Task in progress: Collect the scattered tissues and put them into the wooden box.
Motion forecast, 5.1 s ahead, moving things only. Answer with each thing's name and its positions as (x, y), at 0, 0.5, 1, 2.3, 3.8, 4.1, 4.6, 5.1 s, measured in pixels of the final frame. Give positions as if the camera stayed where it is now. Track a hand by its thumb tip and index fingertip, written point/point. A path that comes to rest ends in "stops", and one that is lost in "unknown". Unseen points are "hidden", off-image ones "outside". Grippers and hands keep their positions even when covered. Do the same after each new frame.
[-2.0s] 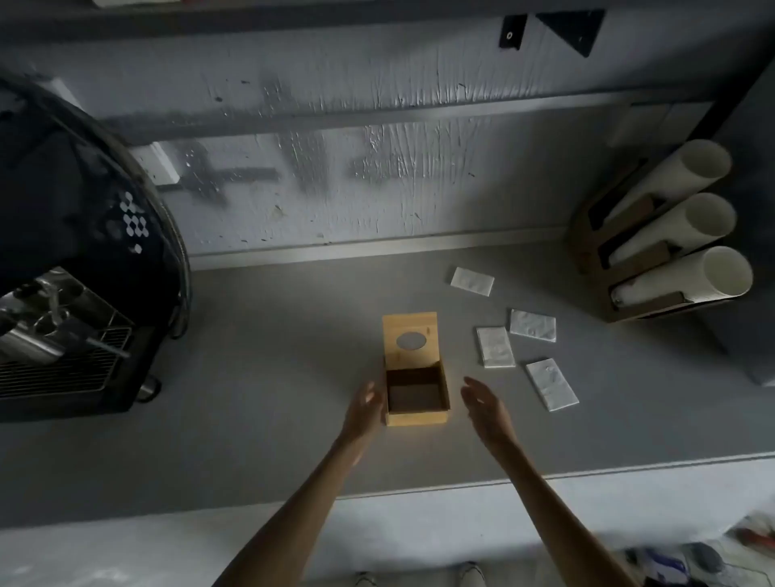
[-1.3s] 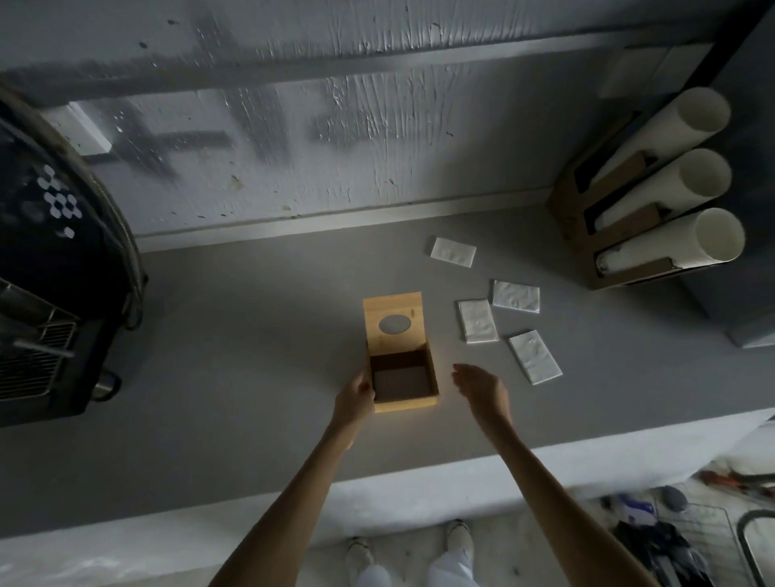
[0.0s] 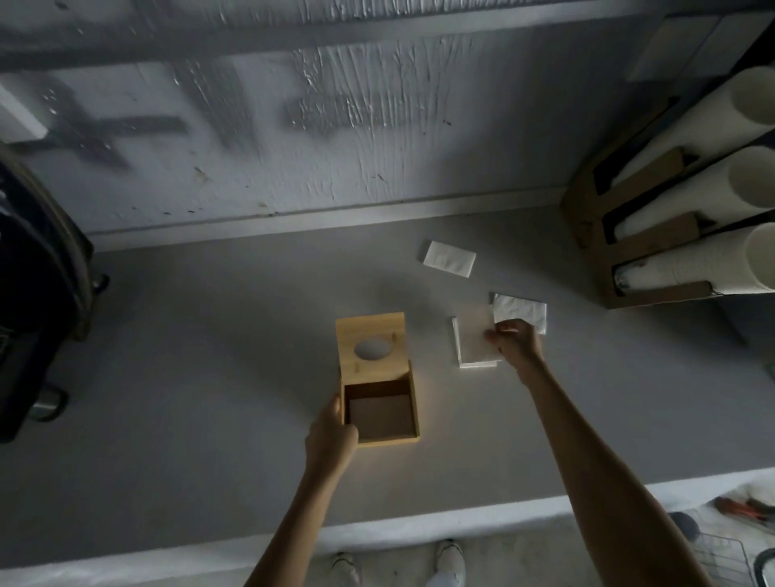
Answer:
folded white tissue: (477, 335) (472, 335) (475, 342) (516, 309) (487, 303) (471, 290) (444, 257) (441, 273)
folded white tissue: (521, 311) (521, 311) (521, 311) (521, 311) (490, 310) (473, 299) hidden hidden
folded white tissue: (449, 258) (449, 258) (449, 258) (449, 258) (449, 258) (449, 258) (449, 258) (442, 284)
left hand: (343, 430)/(359, 400) (341, 430)/(352, 395) (344, 423)/(357, 399) (343, 434)/(351, 400) (343, 431)/(333, 392) stops
right hand: (481, 336)/(491, 332) (484, 336)/(488, 331) (484, 342)/(497, 334) (531, 305)/(522, 293) (492, 302)/(496, 295) (480, 286)/(481, 272) (456, 254)/(454, 240) (449, 279)/(451, 266)

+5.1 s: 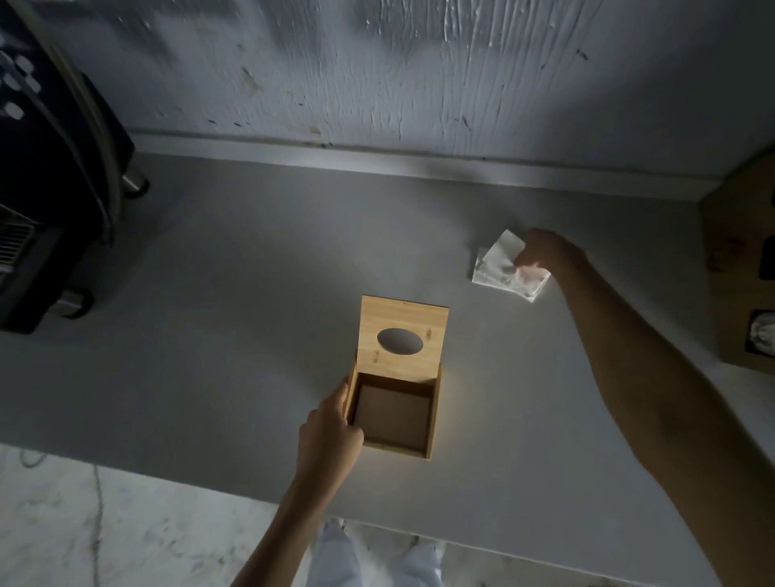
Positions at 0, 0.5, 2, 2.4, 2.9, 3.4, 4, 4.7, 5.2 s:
folded white tissue: (509, 260) (520, 301) (531, 495) (519, 505) (527, 496) (532, 484) (529, 492) (431, 392) (387, 420)
left hand: (343, 420)/(345, 370) (344, 425)/(348, 378) (516, 494)/(507, 472) (514, 505)/(510, 481) (520, 498)/(521, 455) (497, 490)/(522, 453) (494, 478)/(510, 461) (381, 376)/(387, 353) (364, 398)/(350, 350)
right hand: (516, 270)/(523, 252) (527, 303)/(527, 292) (534, 512)/(580, 471) (537, 541)/(563, 486) (543, 521)/(596, 480) (551, 509)/(586, 474) (564, 517)/(567, 504) (480, 415)/(482, 389) (416, 425)/(418, 393)

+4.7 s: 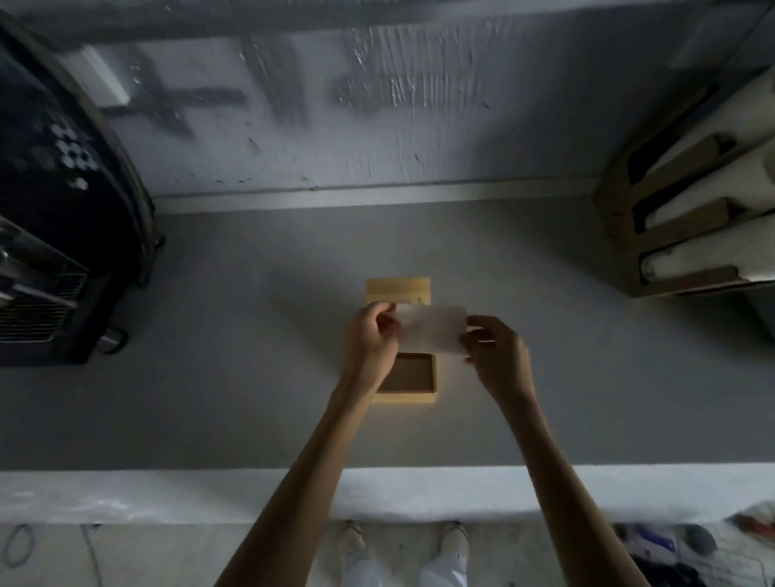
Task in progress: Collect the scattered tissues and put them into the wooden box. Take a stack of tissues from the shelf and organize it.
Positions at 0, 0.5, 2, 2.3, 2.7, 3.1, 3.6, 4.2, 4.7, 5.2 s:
folded white tissue: (430, 328) (401, 369) stops
left hand: (393, 324)/(394, 311) (380, 356)/(362, 326) (377, 368)/(378, 359) (374, 369)/(377, 359) (379, 353)/(382, 351) (368, 372)/(378, 350) (109, 129)/(103, 186) unknown
right hand: (466, 339)/(464, 322) (423, 368)/(420, 346) (428, 370)/(429, 356) (429, 369)/(428, 360) (461, 340)/(434, 347) (443, 344)/(422, 351) (262, 156)/(244, 159) unknown

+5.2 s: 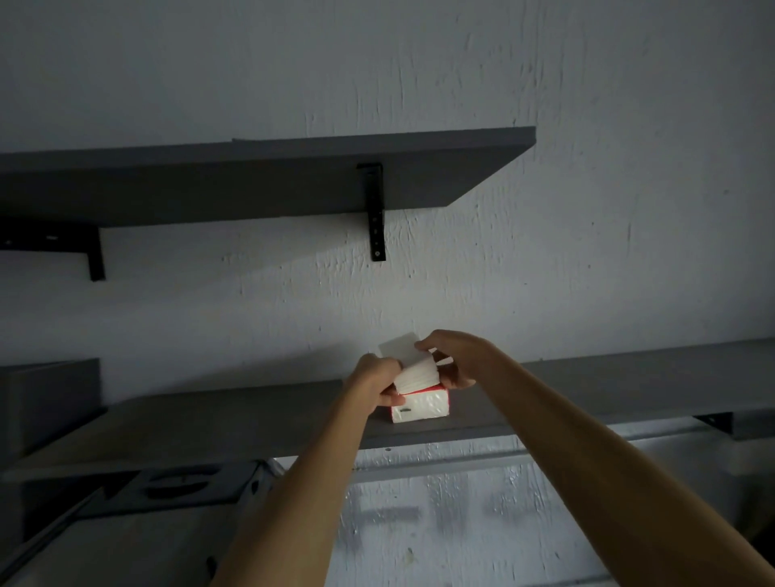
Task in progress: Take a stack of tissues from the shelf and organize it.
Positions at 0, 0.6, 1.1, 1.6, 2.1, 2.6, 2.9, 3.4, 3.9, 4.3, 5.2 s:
thick stack of white tissues: (409, 363) (428, 333) (497, 378) (773, 575) outside outside outside outside outside outside outside
left hand: (404, 370)/(396, 370) (425, 336)/(387, 350) (491, 400)/(461, 366) outside/(726, 541) outside outside outside outside outside outside outside
right hand: (413, 351)/(425, 366) (437, 336)/(430, 347) (513, 413)/(516, 364) outside outside outside outside outside outside outside outside

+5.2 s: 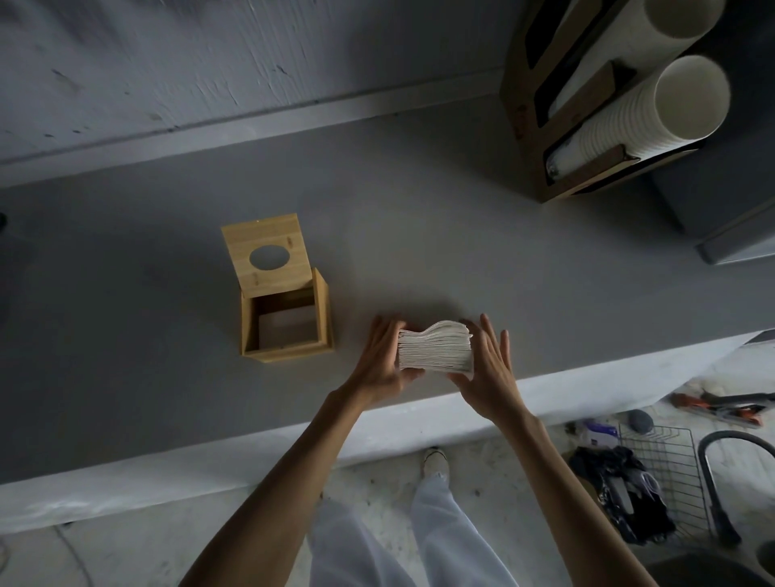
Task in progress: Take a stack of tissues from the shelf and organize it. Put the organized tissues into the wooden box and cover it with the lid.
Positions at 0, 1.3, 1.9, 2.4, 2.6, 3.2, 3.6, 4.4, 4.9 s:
thick stack of white tissues: (435, 349) (434, 346) (404, 322) (274, 310) (272, 310) (281, 317) (281, 318) (288, 321) (292, 320)
left hand: (422, 373)/(411, 333) (423, 366)/(407, 334) (376, 320)/(372, 331) (242, 305)/(245, 316) (238, 312)/(248, 324) (254, 318)/(240, 315) (245, 316)/(238, 310) (260, 334)/(259, 307) (258, 337)/(256, 308)
right hand: (446, 365)/(465, 322) (456, 364)/(468, 332) (427, 326)/(419, 322) (296, 306)/(302, 302) (295, 303)/(299, 293) (309, 314)/(319, 294) (311, 309)/(314, 284) (314, 324)/(315, 294) (310, 323)/(316, 301)

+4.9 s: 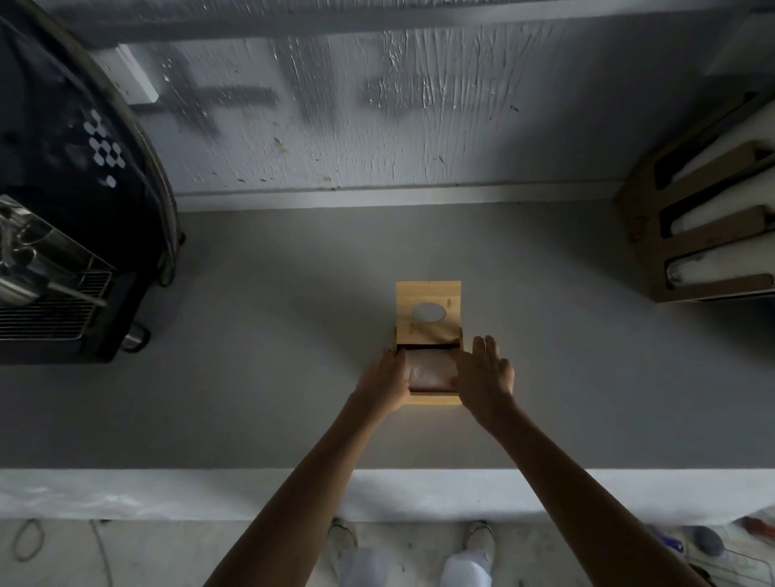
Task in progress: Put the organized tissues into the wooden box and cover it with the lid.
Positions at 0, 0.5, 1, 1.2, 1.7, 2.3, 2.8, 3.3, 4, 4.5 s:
wooden tissue box with hinged lid: (429, 356) (429, 356) (429, 356) (429, 356) (429, 356) (429, 360) (430, 366) (430, 366) (505, 231) (504, 207)
left hand: (404, 379)/(401, 353) (398, 382)/(397, 359) (402, 382)/(397, 356) (406, 377)/(412, 344) (404, 297)/(399, 323) (407, 317)/(405, 334) (412, 366)/(405, 337) (424, 393)/(394, 340) (490, 241)/(480, 237) (488, 214)/(487, 217)
right hand: (455, 376)/(459, 357) (449, 376)/(451, 350) (449, 380)/(453, 351) (451, 375)/(452, 350) (464, 305)/(452, 334) (453, 323)/(455, 343) (459, 358)/(464, 339) (441, 390)/(461, 349) (529, 247)/(519, 245) (527, 215)/(518, 216)

